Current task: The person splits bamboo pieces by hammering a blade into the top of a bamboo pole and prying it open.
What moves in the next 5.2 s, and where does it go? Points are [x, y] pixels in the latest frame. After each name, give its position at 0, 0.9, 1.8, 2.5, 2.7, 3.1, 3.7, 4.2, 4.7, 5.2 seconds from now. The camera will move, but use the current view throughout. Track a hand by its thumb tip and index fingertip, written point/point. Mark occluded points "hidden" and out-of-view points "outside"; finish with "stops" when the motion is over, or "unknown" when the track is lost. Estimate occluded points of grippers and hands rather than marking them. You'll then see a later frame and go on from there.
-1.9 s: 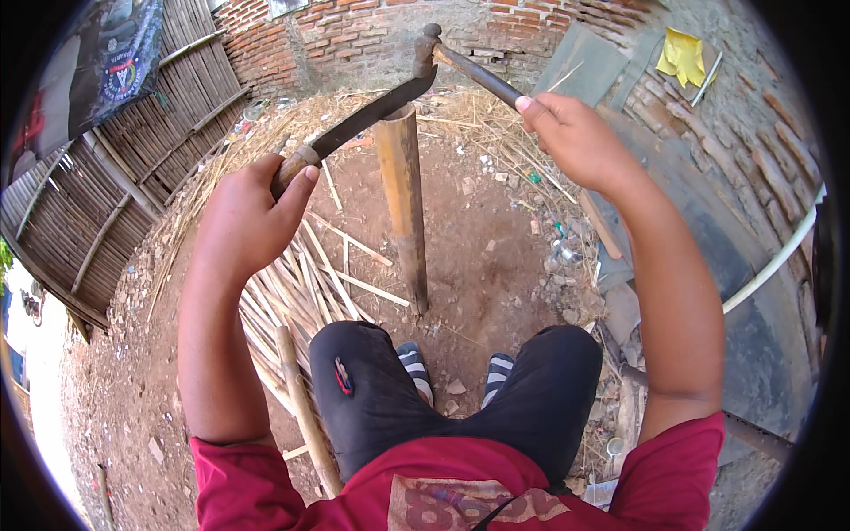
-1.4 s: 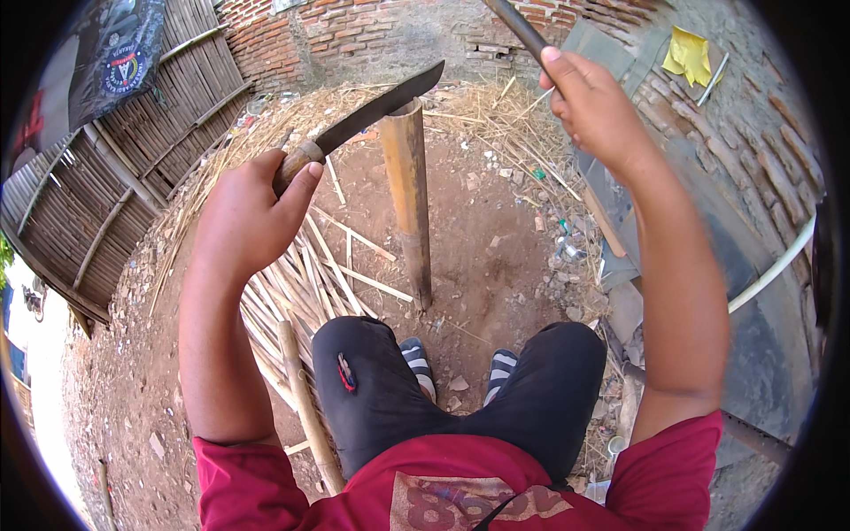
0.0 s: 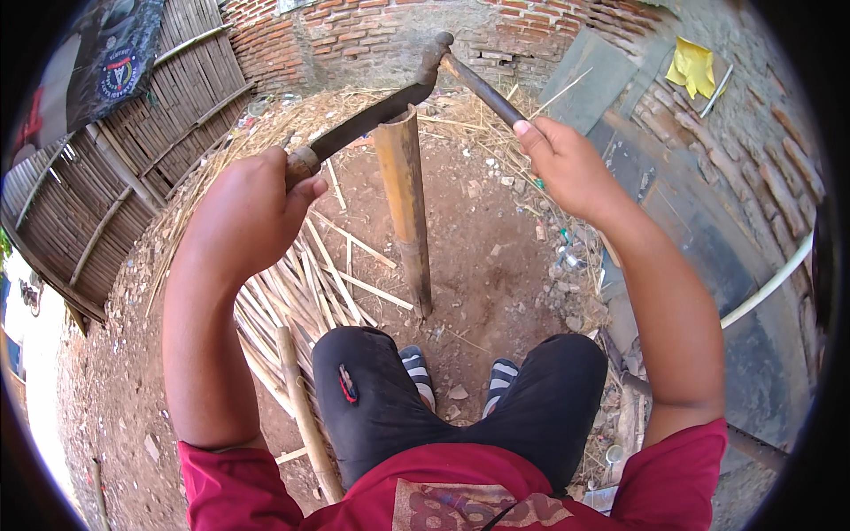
machete with wooden handle: [353, 129] [374, 130] [381, 136] [388, 139] [391, 137] [387, 140] [384, 138] [380, 143] [379, 147] [385, 155]
ball-peen hammer: [481, 88] [502, 34] [517, 57] [538, 68] [544, 54] [526, 109] [561, 43] [506, 106] [553, 64] [506, 116]
thick hollow bamboo pole: [406, 210] [418, 211] [422, 213] stops
left hand: [311, 186]/[275, 192] [296, 207]/[288, 193] [303, 213]/[295, 194] [298, 211]/[293, 195] [301, 210]/[296, 194] [299, 208]/[292, 193] [292, 208]/[287, 192] [287, 210]/[282, 193] [285, 211]/[279, 195] [301, 225]/[295, 208]
right hand: [526, 107]/[534, 141] [543, 87]/[551, 125] [570, 90]/[577, 130] [587, 111]/[591, 154] [576, 116]/[581, 153] [575, 138]/[576, 170] [583, 99]/[583, 140] [557, 127]/[564, 161] [579, 115]/[577, 156] [546, 148]/[550, 180]

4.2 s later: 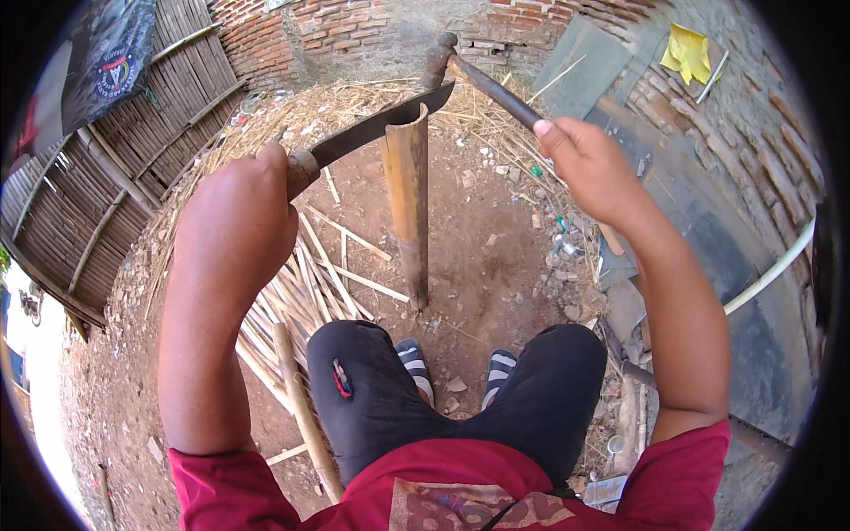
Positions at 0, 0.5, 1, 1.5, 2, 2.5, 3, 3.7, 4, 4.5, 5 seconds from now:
machete with wooden handle: [363, 131] [362, 135] [369, 143] [365, 142] [358, 141] [370, 143] [361, 145] [369, 148] [369, 150] [368, 159] [365, 164]
ball-peen hammer: [493, 89] [541, 45] [494, 100] [507, 66] [529, 61] [565, 40] [505, 110] [495, 107] [561, 47] [493, 125] [499, 119]
left hand: [270, 204]/[264, 186] [268, 205]/[261, 188] [285, 218]/[279, 201] [293, 219]/[284, 200] [283, 212]/[276, 197] [296, 210]/[286, 196] [292, 211]/[282, 195] [291, 210]/[285, 194] [291, 212]/[282, 195] [284, 218]/[278, 200] [282, 215]/[278, 206]
right hand: [547, 109]/[556, 144] [570, 96]/[569, 139] [537, 131]/[542, 165] [560, 102]/[566, 136] [570, 116]/[573, 154] [583, 95]/[582, 135] [558, 126]/[567, 162] [548, 119]/[559, 158] [574, 99]/[572, 144] [545, 144]/[545, 174] [541, 156]/[540, 189]

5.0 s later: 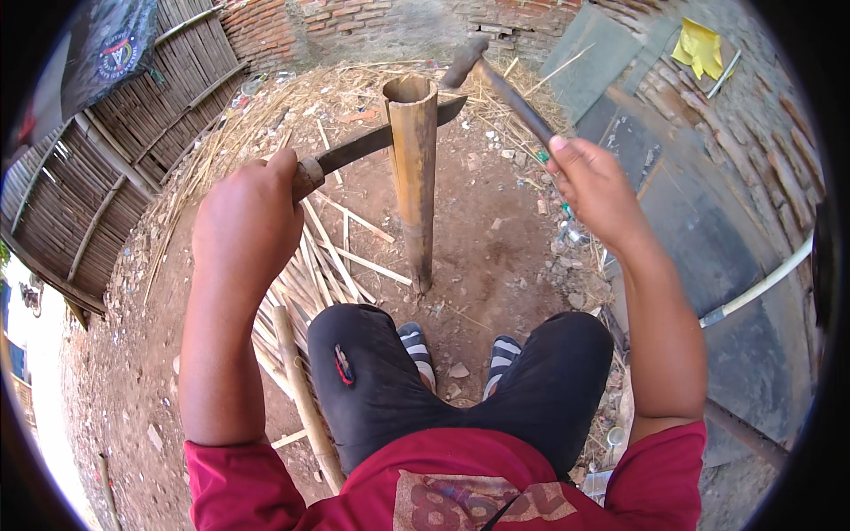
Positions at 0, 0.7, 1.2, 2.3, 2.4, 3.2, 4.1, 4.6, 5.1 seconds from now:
machete with wooden handle: [371, 141] [373, 146] [378, 150] [371, 156] [372, 160] [372, 166] [373, 164] [363, 171] [363, 177]
ball-peen hammer: [513, 98] [511, 100] [565, 61] [519, 130] [569, 78] [571, 77] [511, 132] [501, 142] [526, 148]
left hand: [281, 194]/[277, 185] [293, 204]/[286, 196] [296, 205]/[289, 199] [286, 212]/[282, 202] [289, 218]/[284, 202] [287, 216]/[284, 207] [287, 214]/[284, 206] [286, 216]/[280, 209] [281, 224]/[277, 215]
right hand: [556, 138]/[553, 172] [559, 131]/[562, 166] [594, 119]/[588, 157] [560, 169]/[556, 197] [583, 141]/[569, 177] [586, 126]/[572, 162] [539, 182]/[537, 206] [538, 187]/[535, 212] [556, 195]/[547, 218]

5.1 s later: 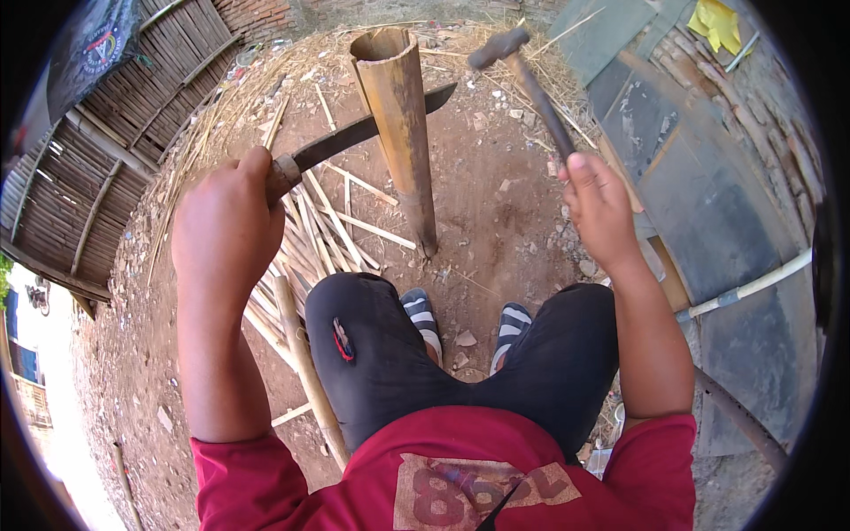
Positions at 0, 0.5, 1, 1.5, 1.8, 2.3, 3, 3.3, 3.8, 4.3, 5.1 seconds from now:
ball-peen hammer: [541, 101] [582, 51] [501, 110] [494, 103] [501, 117] [542, 71] [513, 109] [489, 117] [513, 100] [571, 49] [574, 42]
right hand: [575, 155]/[564, 180] [587, 117]/[573, 153] [552, 144]/[541, 174] [539, 143]/[537, 171] [547, 157]/[542, 184] [580, 126]/[568, 159] [557, 150]/[550, 178] [528, 158]/[525, 182] [553, 143]/[547, 173] [575, 120]/[569, 155] [575, 114]/[560, 146]

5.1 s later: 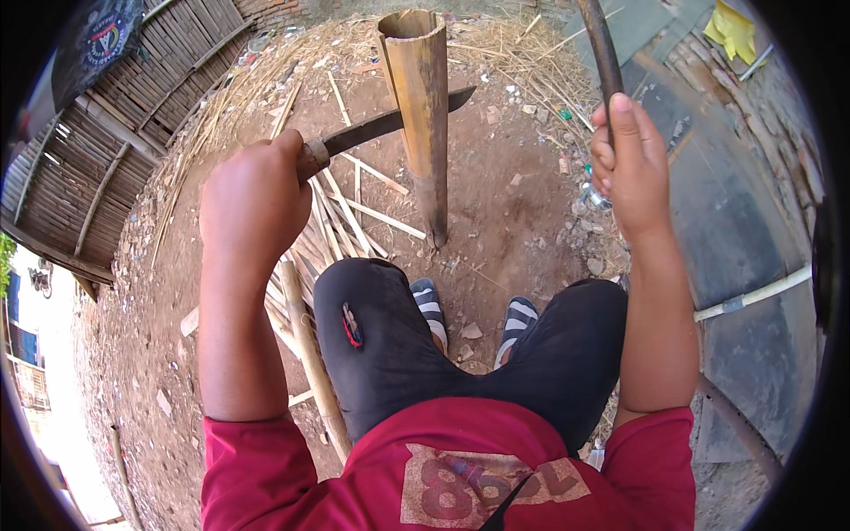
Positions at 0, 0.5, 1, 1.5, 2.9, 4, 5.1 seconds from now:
machete with wooden handle: [377, 126] [383, 125] [381, 133] [414, 94] [467, 63] [459, 67] [464, 73]
ball-peen hammer: [599, 40] [521, 112] [497, 127] [614, 118] [641, 97] [622, 81] [620, 77]
thick hollow bamboo pole: [424, 129] [429, 127] [429, 129] [463, 118] [502, 92] [495, 95] [502, 101]
left hand: [292, 179]/[285, 164] [291, 175]/[287, 167] [292, 181]/[287, 170] [313, 120]/[313, 104] [391, 63]/[386, 60] [382, 71]/[377, 68] [390, 76]/[387, 69]
right hand: [597, 110]/[580, 140] [552, 152]/[552, 167] [531, 165]/[535, 185] [625, 160]/[592, 166] [623, 144]/[604, 153] [600, 133]/[588, 150] [614, 134]/[594, 142]

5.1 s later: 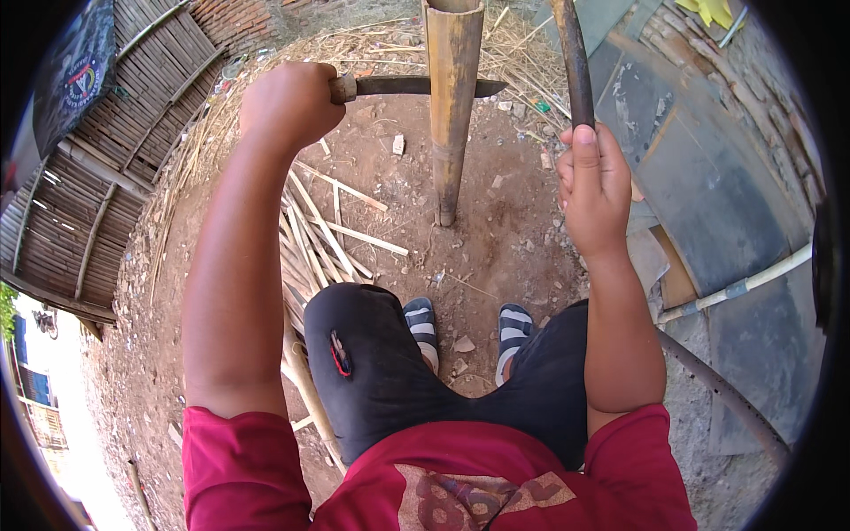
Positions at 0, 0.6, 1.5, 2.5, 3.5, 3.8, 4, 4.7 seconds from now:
ball-peen hammer: [575, 60] [480, 62] [490, 77] [490, 89] [539, 89] [574, 65] [562, 81] [549, 65]
left hand: [326, 104]/[324, 96] [327, 107]/[320, 102] [325, 121]/[329, 113] [330, 134]/[329, 126] [343, 130]/[333, 121] [337, 132]/[332, 124] stops
right hand: [575, 129]/[554, 140] [487, 145]/[492, 157] [505, 148]/[501, 161] [521, 155]/[521, 159] [559, 136]/[555, 155] [565, 126]/[560, 139] [567, 125]/[559, 142] [562, 116]/[556, 145]

